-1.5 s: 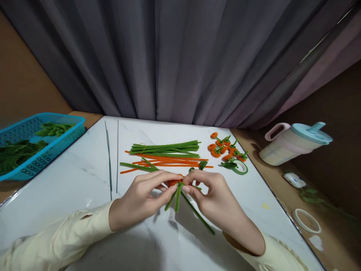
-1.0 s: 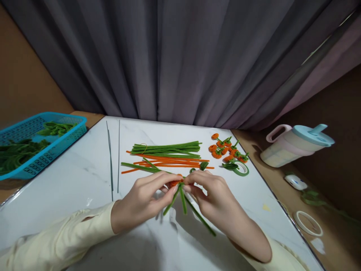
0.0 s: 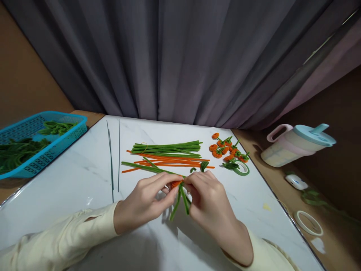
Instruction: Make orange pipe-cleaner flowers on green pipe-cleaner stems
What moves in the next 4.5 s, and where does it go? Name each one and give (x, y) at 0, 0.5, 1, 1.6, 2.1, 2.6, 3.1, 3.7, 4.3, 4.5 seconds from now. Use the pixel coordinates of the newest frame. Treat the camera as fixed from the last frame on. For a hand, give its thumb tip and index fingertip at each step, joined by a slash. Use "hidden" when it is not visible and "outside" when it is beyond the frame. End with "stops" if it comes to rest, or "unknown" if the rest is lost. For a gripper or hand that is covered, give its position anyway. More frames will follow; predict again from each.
orange pipe-cleaner flower with green stem: (178, 184) (179, 179) (180, 184) (180, 187) (179, 181) (182, 191) (183, 202) (182, 200) (181, 204) (182, 205)
left hand: (175, 188)/(185, 180) (177, 179)/(184, 165) (177, 187)/(186, 176) (177, 190)/(189, 179) (178, 179)/(186, 172) (181, 194)/(190, 186) (181, 205)/(193, 199) (181, 203)/(191, 197) (180, 209)/(190, 201) (180, 209)/(188, 201)
right hand: (193, 189)/(185, 193) (197, 171)/(195, 180) (187, 177)/(188, 186) (187, 178)/(189, 186) (183, 172)/(188, 168) (185, 182)/(187, 179) (189, 197)/(188, 202) (191, 201)/(195, 208) (183, 217)/(189, 217) (183, 219)/(188, 219)

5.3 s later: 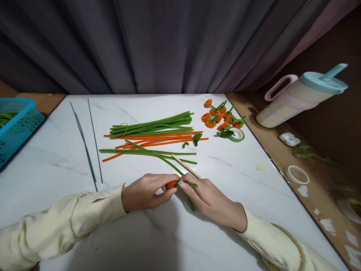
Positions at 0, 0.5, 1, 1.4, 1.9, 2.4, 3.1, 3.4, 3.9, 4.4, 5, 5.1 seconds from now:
orange pipe-cleaner flower with green stem: (174, 184) (174, 183) (174, 190) (173, 190) (173, 190) (175, 190) (172, 177) (163, 172) (149, 164) (155, 166) (158, 168) (158, 168)
wooden stick: (188, 169) (188, 169) (188, 169) (188, 169) (188, 169) (188, 169) (188, 169) (180, 162) (228, 226) (206, 223) (215, 220) (218, 224)
left hand: (173, 189)/(182, 181) (174, 188)/(181, 179) (174, 195)/(181, 189) (173, 193)/(178, 189) (174, 194)/(176, 190) (177, 195)/(176, 186) (170, 185)/(178, 180) (155, 182)/(168, 181) (144, 172)/(150, 176) (150, 175)/(161, 176) (153, 179)/(161, 177) (152, 179)/(161, 177)
right hand: (181, 183)/(181, 192) (182, 177)/(186, 192) (182, 190)/(182, 197) (181, 191)/(181, 196) (179, 194)/(186, 203) (185, 201)/(190, 209) (196, 163)/(199, 171) (187, 167)/(187, 172) (198, 197)/(177, 168) (171, 182)/(163, 201) (173, 180)/(176, 202) (173, 180)/(176, 201)

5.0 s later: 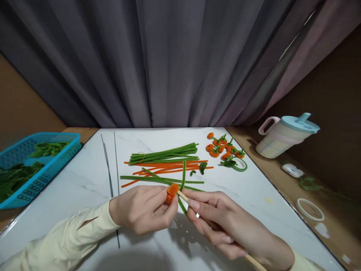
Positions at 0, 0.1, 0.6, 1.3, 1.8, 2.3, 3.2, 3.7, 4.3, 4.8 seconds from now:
orange pipe-cleaner flower with green stem: (173, 192) (173, 192) (173, 192) (174, 192) (175, 189) (176, 188) (174, 192) (180, 192) stops
wooden stick: (217, 228) (219, 229) (224, 231) (234, 229) (233, 238) (218, 238) (214, 239) (217, 238) stops
left hand: (168, 202)/(174, 200) (168, 202)/(175, 200) (168, 199)/(175, 200) (164, 205)/(178, 202) (169, 202)/(179, 197) (175, 200)/(180, 196) (177, 196)/(179, 191) (178, 192)/(181, 188) (179, 186)/(183, 189) (179, 187)/(182, 201)
right hand: (186, 200)/(189, 219) (186, 200)/(189, 218) (187, 200)/(188, 223) (192, 200)/(181, 213) (190, 202)/(200, 230) (189, 205)/(174, 212) (188, 207)/(172, 193) (192, 207)/(172, 187) (195, 208)/(174, 183) (196, 207)/(185, 220)

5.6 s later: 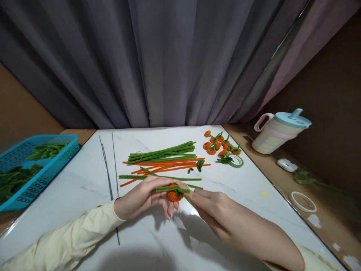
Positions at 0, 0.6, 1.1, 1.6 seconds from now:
orange pipe-cleaner flower with green stem: (175, 193) (176, 188) stops
wooden stick: (212, 223) (209, 217) (208, 214) (210, 220)
left hand: (174, 179)/(187, 189) (178, 190)/(186, 187) (177, 184)/(179, 197) (178, 183)/(177, 201)
right hand: (201, 209)/(176, 207) (189, 197)/(176, 178) (189, 195)/(173, 185) (193, 201)/(172, 188)

